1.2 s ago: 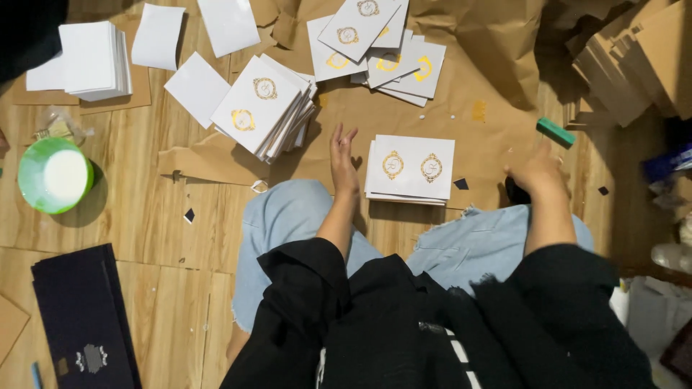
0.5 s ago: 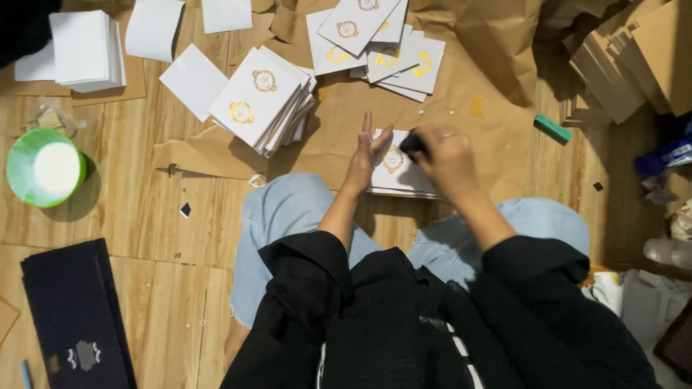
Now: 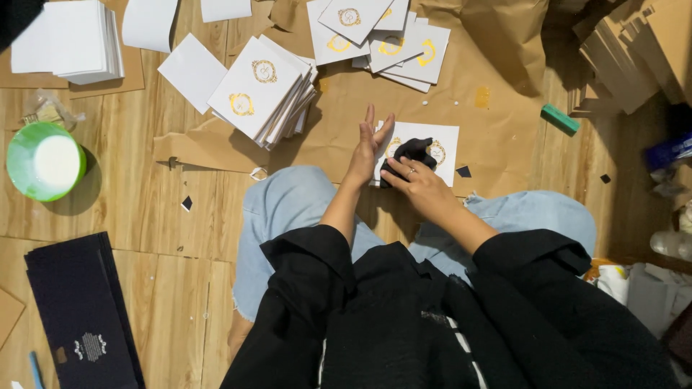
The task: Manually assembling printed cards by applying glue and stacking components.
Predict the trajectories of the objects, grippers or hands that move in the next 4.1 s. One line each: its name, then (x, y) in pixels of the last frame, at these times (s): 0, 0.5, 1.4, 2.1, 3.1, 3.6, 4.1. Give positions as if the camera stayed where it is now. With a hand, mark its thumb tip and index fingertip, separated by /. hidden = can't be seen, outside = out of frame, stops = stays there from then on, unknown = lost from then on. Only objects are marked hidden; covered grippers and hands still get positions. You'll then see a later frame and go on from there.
black cloth: (411, 159) (408, 195) (439, 190) (375, 142) (403, 122) (494, 129) (484, 143)
left hand: (361, 124)/(392, 113) (359, 124)/(390, 116) (363, 124)/(378, 110) (361, 146)/(340, 142) (386, 137)/(378, 118) (381, 135)/(380, 111) (406, 146)/(397, 123)
right hand: (396, 185)/(385, 175) (412, 196)/(399, 182) (458, 199)/(434, 197) (384, 152)/(367, 147) (403, 133)/(397, 117) (490, 129)/(495, 118) (475, 146)/(482, 128)

